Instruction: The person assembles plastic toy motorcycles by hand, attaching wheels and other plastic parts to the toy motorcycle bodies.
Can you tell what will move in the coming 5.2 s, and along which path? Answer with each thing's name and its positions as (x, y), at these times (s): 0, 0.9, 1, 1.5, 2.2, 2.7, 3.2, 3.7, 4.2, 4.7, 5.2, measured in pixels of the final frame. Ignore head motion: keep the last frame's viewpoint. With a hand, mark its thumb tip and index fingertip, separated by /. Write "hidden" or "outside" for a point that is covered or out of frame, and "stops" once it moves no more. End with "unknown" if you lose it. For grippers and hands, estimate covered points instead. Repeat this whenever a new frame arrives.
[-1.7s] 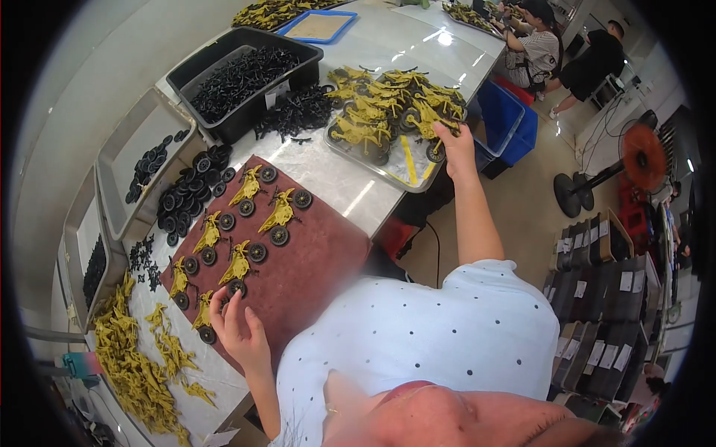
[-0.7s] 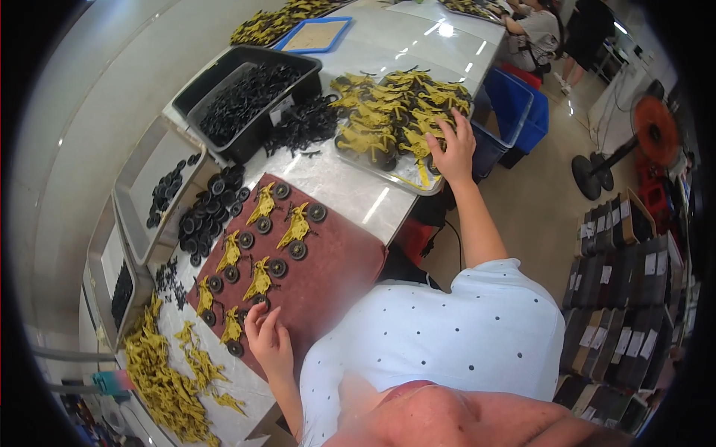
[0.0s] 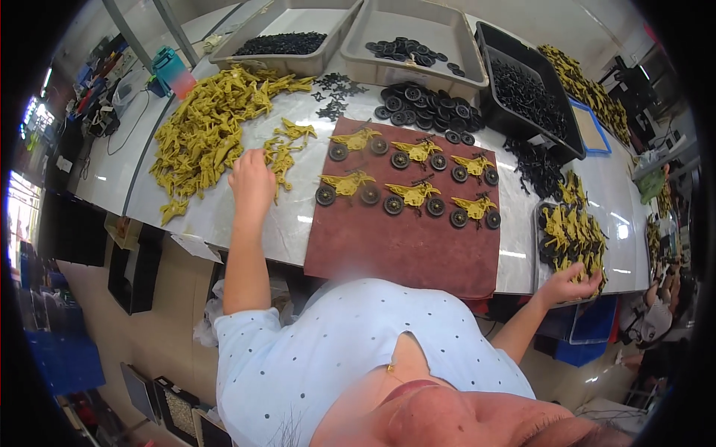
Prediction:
yellow toy motorcycle: (348, 186) (348, 186) (348, 186) (352, 184) (349, 187) (349, 186) (346, 179) (342, 174) (354, 198) (364, 204) (358, 213)
yellow plastic body half: hidden (337, 165) (341, 171) (351, 174) (348, 183) (348, 184) hidden hidden hidden hidden hidden
left hand: (271, 169)/(265, 151) (330, 177)/(326, 151) (343, 188)/(341, 158) (342, 183)/(344, 160) (340, 193)/(339, 175) (344, 194)/(342, 181) (340, 188)/(340, 174) (336, 179)/(335, 171) (351, 207)/(348, 187) (357, 217)/(356, 201) (350, 231)/(326, 184)
right hand: (583, 263)/(598, 271) (365, 169)/(363, 160) (355, 169)/(355, 163) (363, 169)/(369, 154) (358, 181)/(361, 167) (366, 201)/(353, 183) (355, 181)/(348, 172) (353, 175)/(348, 168) (365, 205)/(361, 183) (374, 209)/(368, 188) (381, 214)/(373, 195)

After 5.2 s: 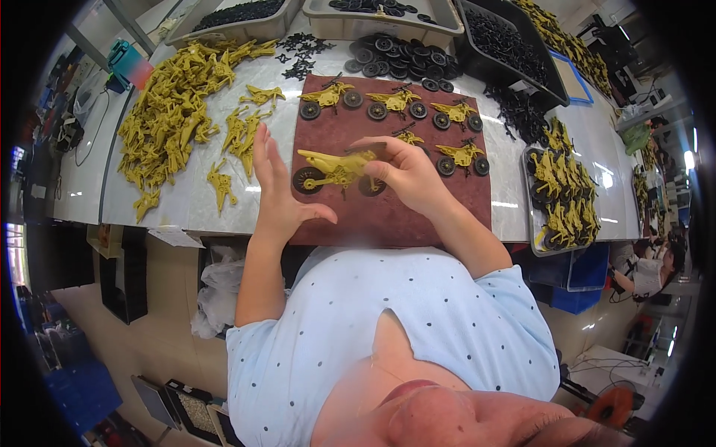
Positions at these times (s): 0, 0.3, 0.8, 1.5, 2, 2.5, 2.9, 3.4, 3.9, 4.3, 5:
yellow toy motorcycle: (339, 171) (328, 178) (329, 191) (366, 188) stops
yellow toy motorcycle: (406, 141) (406, 141) (406, 141) (406, 148) (401, 148) (400, 147) (399, 146) (395, 144) (393, 136) (391, 130) (397, 153)
yellow plastic body half: (220, 186) (220, 186) (221, 180) (398, 141) (399, 143) (401, 143) (399, 142) hidden hidden hidden hidden
left hand: (333, 191)/(300, 142) (322, 188)/(315, 163) (240, 181)/(210, 177) (385, 154)/(389, 129) (383, 157)/(383, 141) (383, 154)/(385, 144) (384, 155)/(386, 143) (388, 164)/(391, 142) (385, 147)/(388, 133) (387, 136)/(385, 130) (389, 172)/(386, 147)
right hand: (364, 168)/(353, 149) (359, 177)/(348, 159) (348, 182)/(351, 154) (400, 137)/(405, 129) (394, 142)/(409, 128) (398, 141)/(413, 130) (397, 143)/(409, 128) (411, 162)/(400, 145) (403, 143)/(398, 132) (400, 131)/(399, 126) (418, 159)/(412, 138)

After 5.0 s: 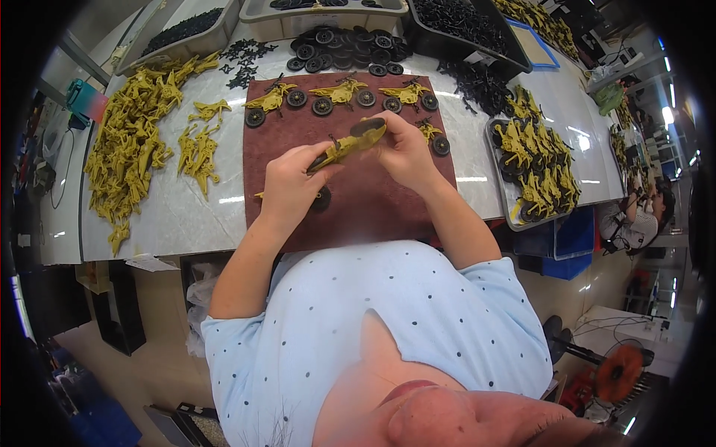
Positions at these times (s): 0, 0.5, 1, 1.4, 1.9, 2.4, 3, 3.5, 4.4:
yellow toy motorcycle: (347, 148) (346, 155) (339, 163) (338, 179) (341, 184) stops
yellow toy motorcycle: (428, 133) (428, 133) (428, 133) (428, 133) (428, 133) (420, 140) (423, 142) (420, 141) (409, 145)
yellow plastic body half: hidden hidden hidden hidden (181, 151) (397, 132) (413, 139) (411, 139) hidden
left hand: (337, 169)/(330, 144) (314, 175)/(328, 148) (323, 181)/(317, 145) (269, 153)/(253, 123) (215, 164)/(195, 156) (382, 152)/(388, 122) (396, 153)/(404, 132) (395, 159)/(399, 137) (397, 153)/(396, 147)
right hand: (367, 150)/(357, 130) (377, 134)/(361, 133) (361, 155)/(356, 145) (356, 165)/(360, 156) (365, 166)/(373, 150) (411, 116)/(409, 117) (415, 132)/(428, 125) (412, 135)/(428, 127) (414, 151)/(410, 143)

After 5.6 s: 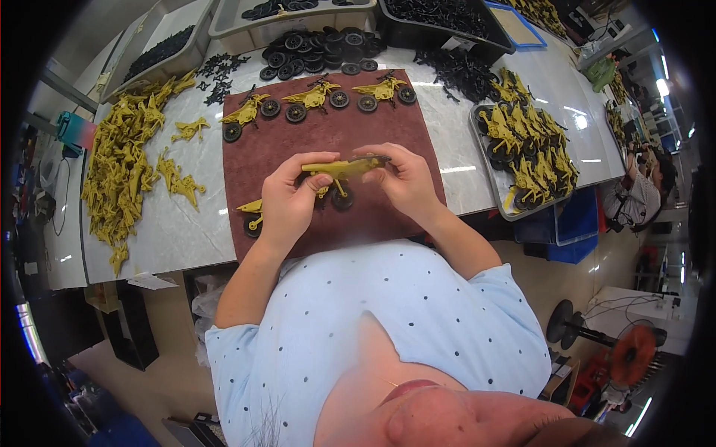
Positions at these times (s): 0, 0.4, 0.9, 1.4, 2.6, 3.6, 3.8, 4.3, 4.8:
yellow toy motorcycle: (342, 169) (362, 154) (324, 167) (317, 163) (324, 171) stops
yellow toy motorcycle: (247, 112) (247, 112) (247, 112) (247, 112) (257, 109) (257, 114) (255, 113) (250, 106) (244, 98)
yellow plastic body half: (188, 188) (188, 188) (188, 188) (198, 191) (248, 108) (249, 113) hidden hidden hidden
left hand: (330, 173)/(331, 154) (293, 185)/(277, 149) (236, 192)/(216, 177) (212, 201)/(192, 203) (249, 117)/(243, 100) (253, 125)/(249, 114) (254, 124)/(248, 116) (250, 118)/(245, 111) (241, 109)/(238, 103)
right hand: (367, 173)/(358, 150) (373, 150)/(365, 148) (351, 162)/(356, 142) (340, 143)/(335, 133) (257, 96)/(269, 87) (263, 109)/(260, 97) (270, 114)/(252, 105) (261, 102)/(250, 101) (253, 96)/(239, 85)

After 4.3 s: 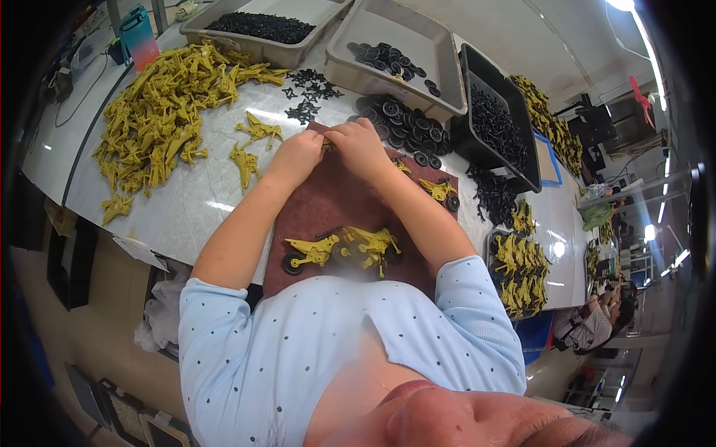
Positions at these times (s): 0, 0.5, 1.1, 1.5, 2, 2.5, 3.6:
yellow toy motorcycle: (327, 142) (330, 134) (358, 162) (367, 158) (363, 161) (354, 179) (353, 203)
left hand: (319, 152)/(319, 143) (321, 142)/(321, 134) (349, 170)/(353, 152) (344, 170)/(355, 153) (352, 170)/(353, 134) (343, 164)/(348, 156) (341, 203)/(353, 181)
right hand: (339, 145)/(330, 138) (339, 138)/(335, 120) (359, 169)/(366, 151) (380, 160)/(383, 136) (383, 167)/(380, 148) (369, 177)/(365, 170) (370, 186)/(361, 195)

